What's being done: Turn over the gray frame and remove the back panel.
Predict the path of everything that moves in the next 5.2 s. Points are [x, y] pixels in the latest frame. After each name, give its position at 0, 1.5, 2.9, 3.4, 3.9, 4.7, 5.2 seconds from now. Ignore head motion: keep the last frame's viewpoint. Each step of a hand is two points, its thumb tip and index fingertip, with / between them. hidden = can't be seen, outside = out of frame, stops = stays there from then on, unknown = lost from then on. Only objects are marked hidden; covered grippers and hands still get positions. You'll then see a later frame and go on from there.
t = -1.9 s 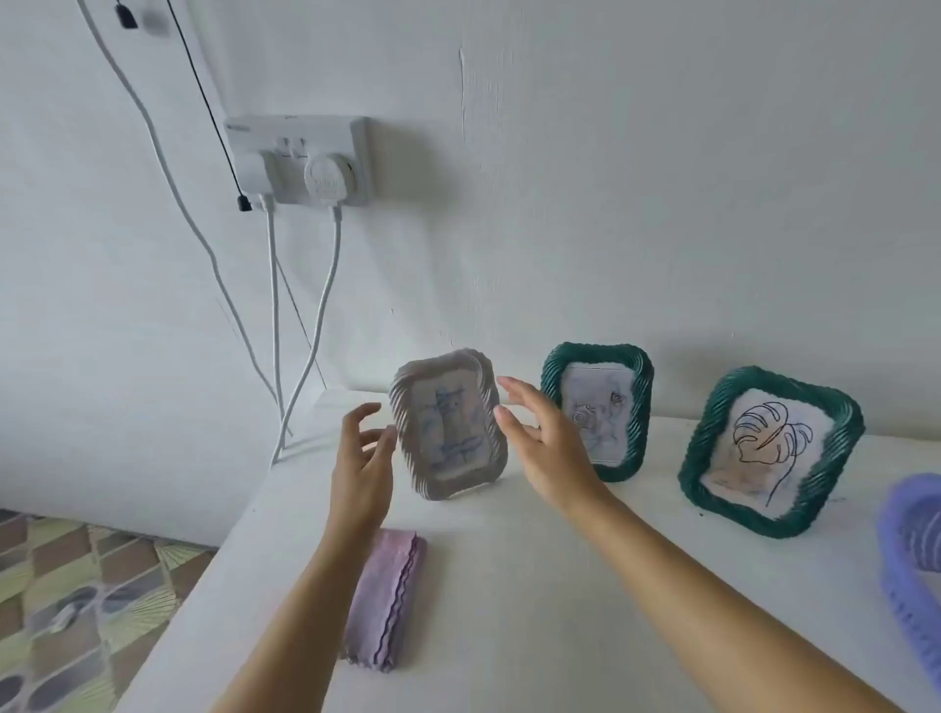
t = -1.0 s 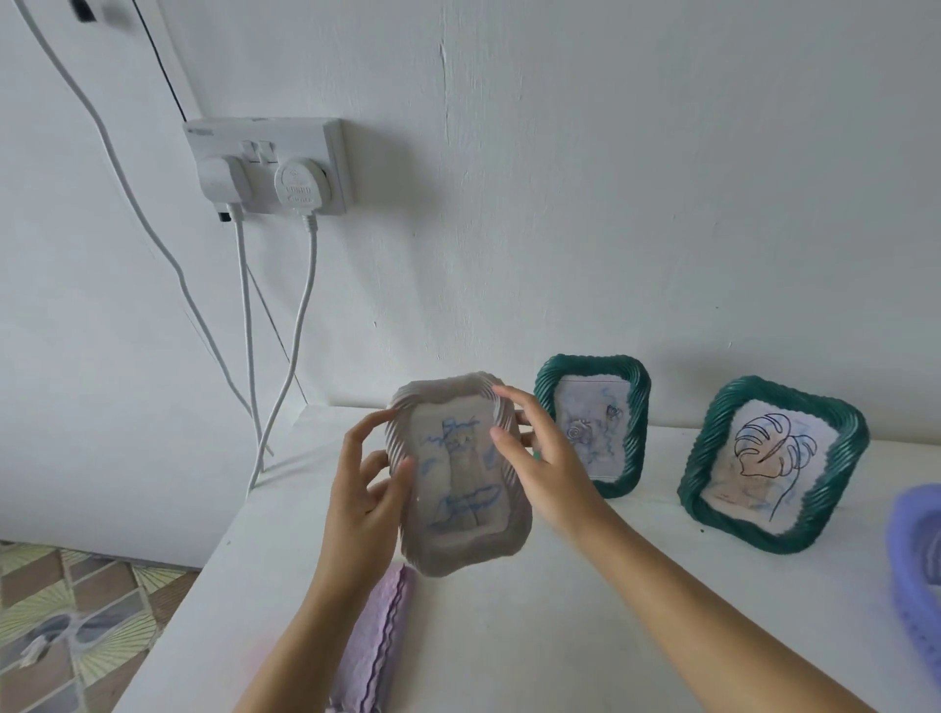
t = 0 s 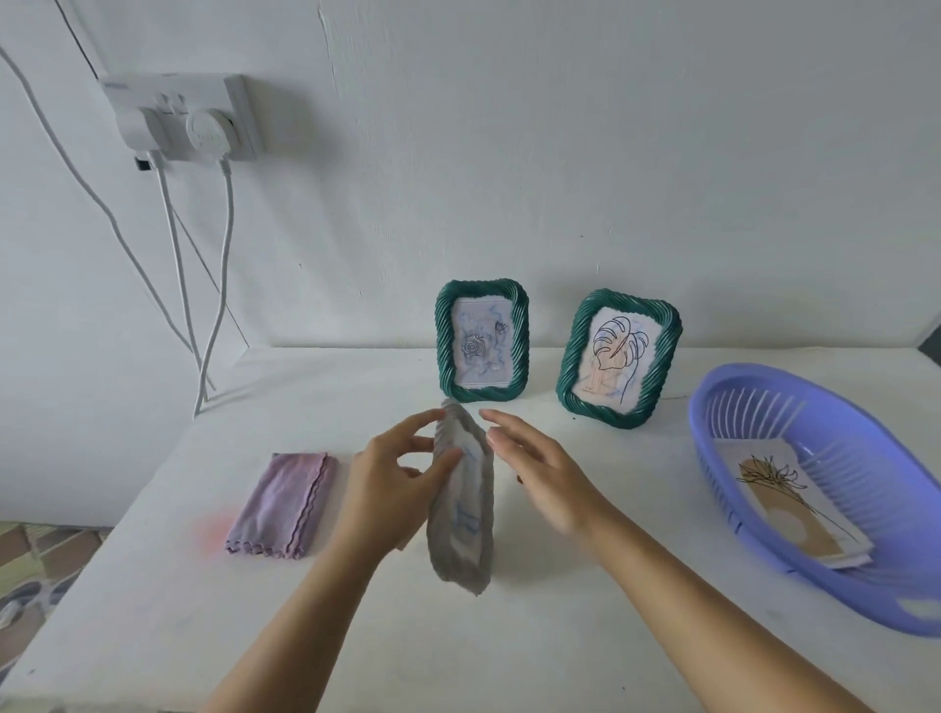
gray picture frame: [460, 497] [495, 493] stops
left hand: [459, 447]/[452, 408] [497, 516]/[488, 474] [470, 488]/[455, 436] [447, 466]/[446, 433] [455, 525]/[452, 495] [436, 528]/[453, 496] [437, 519]/[454, 491]
right hand: [489, 430]/[476, 411] [542, 500]/[527, 461] [527, 458]/[521, 438] [526, 457]/[524, 434] [519, 533]/[522, 493] [539, 527]/[524, 498] [527, 515]/[523, 493]

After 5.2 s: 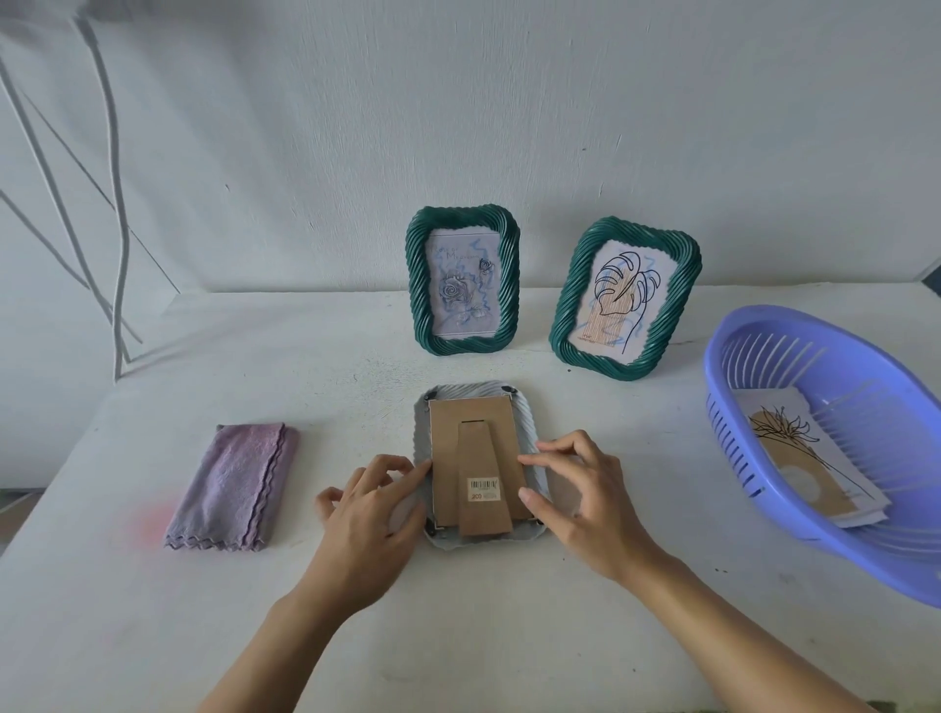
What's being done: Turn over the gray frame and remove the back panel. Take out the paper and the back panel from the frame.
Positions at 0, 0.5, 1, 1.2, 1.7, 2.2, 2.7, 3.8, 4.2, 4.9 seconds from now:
brown cardboard back panel: [479, 463] [478, 467] [479, 459] [480, 457] [391, 405] [354, 485] stops
left hand: [419, 497]/[437, 462] [498, 465]/[480, 441] [505, 429]/[481, 424] [499, 429]/[489, 406] [400, 383]/[411, 362] [368, 471]/[366, 457] [369, 475]/[362, 456] [462, 424]/[455, 388] [462, 425]/[452, 390] [444, 421]/[444, 389]
right hand: [523, 489]/[517, 463] [532, 438]/[530, 422] [536, 438]/[522, 413] [537, 438]/[523, 411] [541, 444]/[512, 430] [537, 453]/[509, 430] [536, 455]/[509, 430] [493, 425]/[502, 389] stops

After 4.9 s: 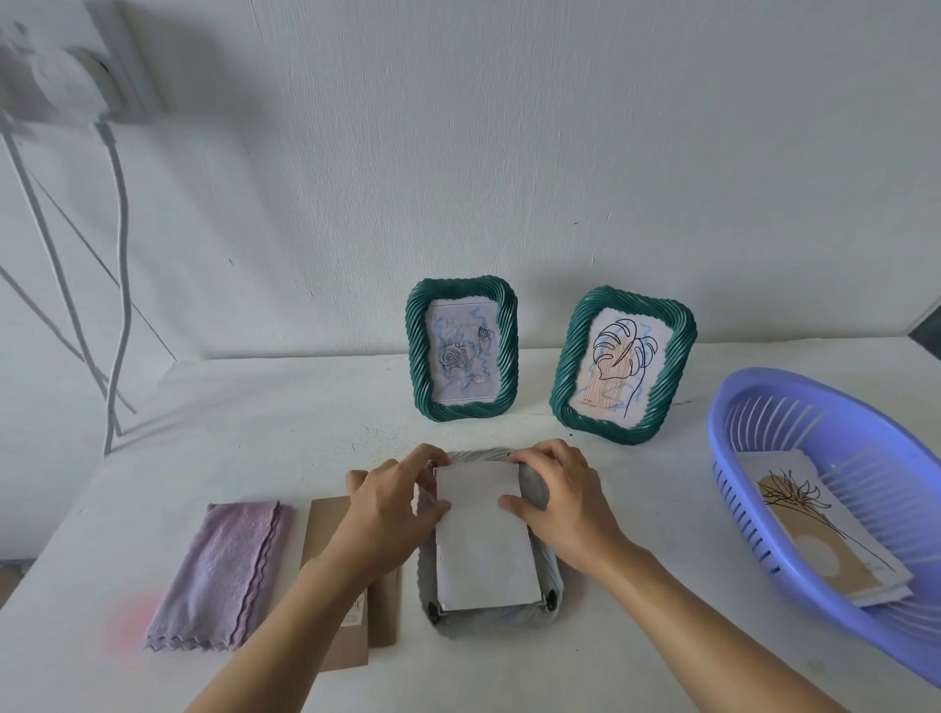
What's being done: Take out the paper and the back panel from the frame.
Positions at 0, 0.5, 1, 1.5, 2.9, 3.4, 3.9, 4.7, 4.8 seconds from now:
thin white paper sheet: [485, 534] [485, 523] [507, 512] [545, 509] [707, 546] [727, 547] [729, 549] [725, 557] [725, 557]
purple plastic basket: [842, 520] [842, 520] [842, 520] [842, 520] [879, 522] [870, 527] [875, 531] [843, 527] [843, 527]
left hand: [446, 496]/[446, 462] [447, 480]/[450, 454] [477, 485]/[482, 463] [508, 494]/[518, 465] [693, 583]/[693, 543] [725, 584]/[711, 527] [710, 566]/[711, 524] [756, 446]/[764, 423] [749, 443]/[756, 420]
right hand: [498, 501]/[508, 463] [527, 468]/[531, 464] [564, 454]/[574, 433] [683, 480]/[683, 453] [766, 510]/[763, 456] [744, 522]/[752, 478] [745, 502]/[750, 483] [845, 509]/[834, 472] [837, 509]/[833, 462]

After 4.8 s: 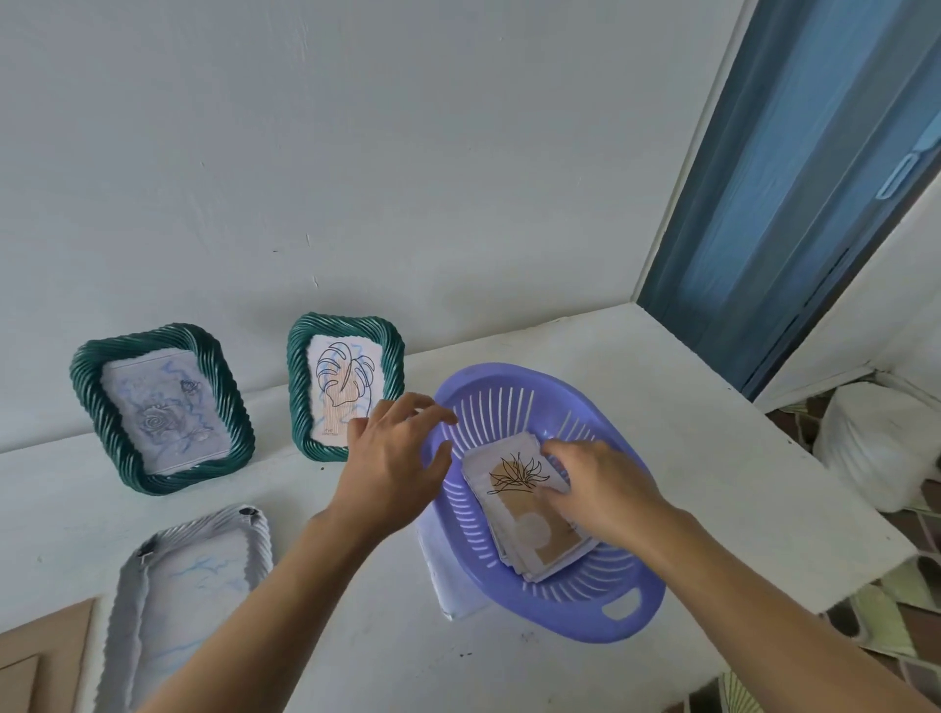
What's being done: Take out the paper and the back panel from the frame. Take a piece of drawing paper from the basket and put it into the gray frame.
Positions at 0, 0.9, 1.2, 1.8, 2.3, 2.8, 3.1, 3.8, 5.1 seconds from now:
brown cardboard back panel: [32, 669] [32, 669] [32, 669] [32, 669] [32, 669] [32, 669] [32, 669] [32, 669] outside
paper with spiky plant drawing: [526, 501] [524, 499] [502, 446] [232, 547] [93, 629] [151, 624] [135, 637] [113, 648] [18, 690]
left hand: [448, 442]/[454, 419] [459, 470]/[449, 433] [460, 460]/[456, 442] [233, 515]/[236, 482] [121, 600]/[70, 554] [170, 638]/[169, 585] [145, 640]/[172, 583] [132, 650]/[159, 588] [25, 708]/outside
right hand: [533, 482]/[535, 438] [546, 473]/[546, 471] [529, 433]/[531, 439] [302, 529]/[290, 510] [201, 568]/[197, 548] [229, 585]/[228, 556] [234, 591]/[236, 560] [225, 596]/[233, 566] [132, 598]/[127, 582]

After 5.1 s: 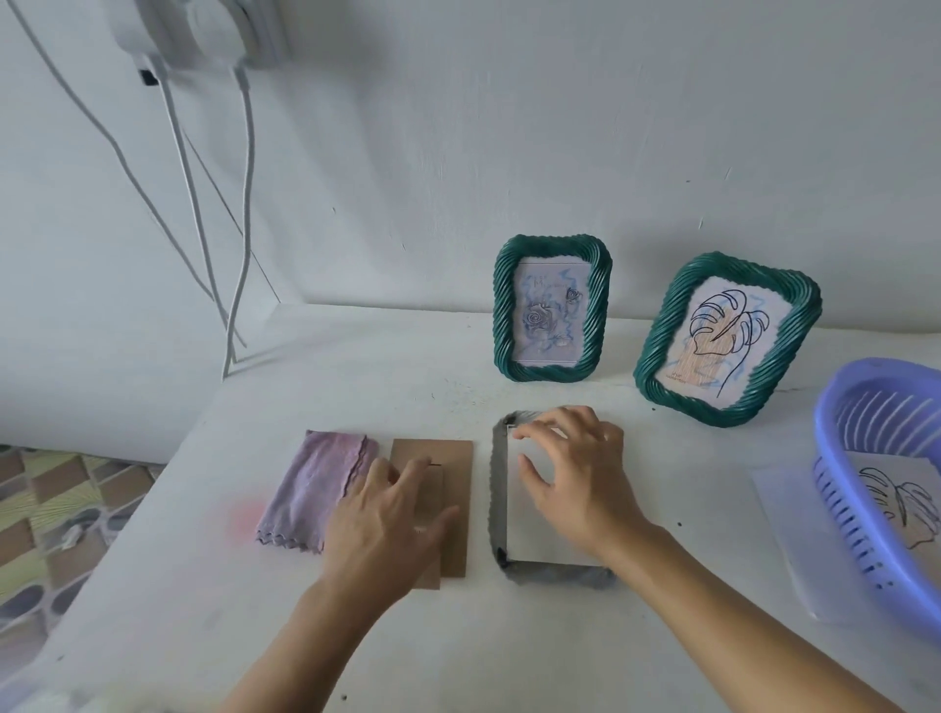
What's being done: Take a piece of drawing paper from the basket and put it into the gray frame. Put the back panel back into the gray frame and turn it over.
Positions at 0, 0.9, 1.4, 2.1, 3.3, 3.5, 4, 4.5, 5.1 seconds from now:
brown cardboard back panel: [423, 509] [464, 477] [538, 498] [559, 494] stops
left hand: [459, 502]/[430, 457] [471, 459]/[486, 429] [554, 477]/[545, 490] [580, 474]/[561, 479] [512, 497]/[515, 463] [518, 554]/[516, 485] [520, 568]/[517, 505] [522, 560]/[530, 516] [516, 517]/[508, 496]
right hand: [524, 456]/[518, 442] [572, 472]/[572, 443] [581, 463]/[579, 438] [595, 474]/[594, 449] [591, 472]/[596, 453] [591, 473]/[597, 453] [589, 472]/[597, 457] stops

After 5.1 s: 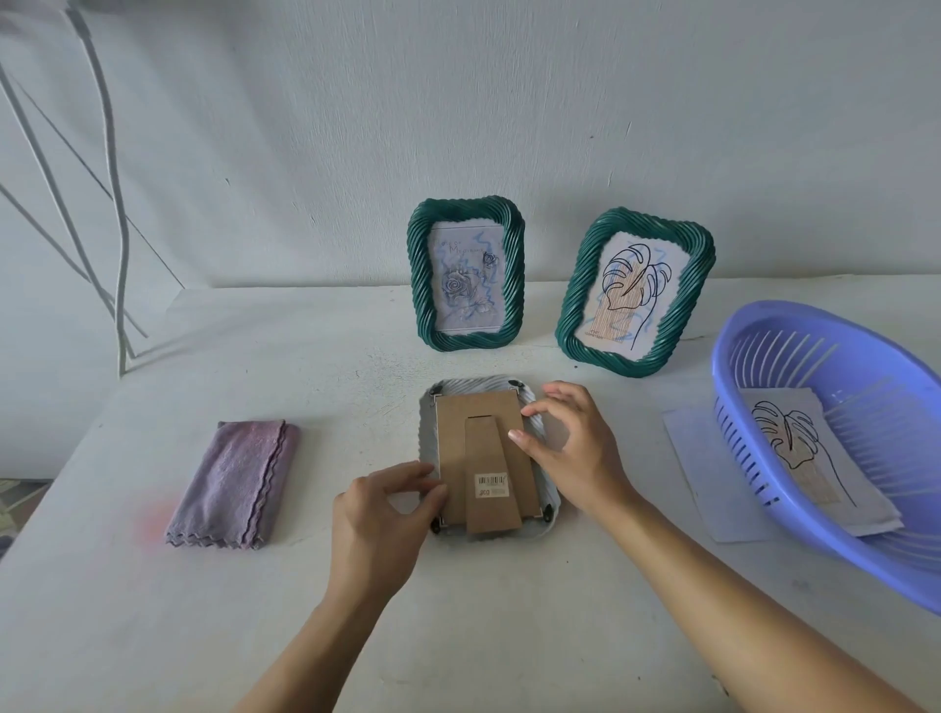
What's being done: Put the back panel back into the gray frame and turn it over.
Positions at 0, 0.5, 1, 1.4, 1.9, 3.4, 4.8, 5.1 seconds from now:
left hand: [442, 485]/[434, 466] [437, 480]/[443, 458] [437, 471]/[440, 456] [453, 467]/[446, 431] [447, 407]/[438, 387] [448, 407]/[442, 393] [447, 534]/[440, 527] [443, 528]/[441, 519]
right hand: [515, 438]/[525, 421] [512, 437]/[527, 422] [513, 436]/[519, 410] [512, 436]/[518, 409] [507, 431]/[514, 378] [508, 433]/[509, 388] [539, 533]/[550, 509] [538, 522]/[551, 512]

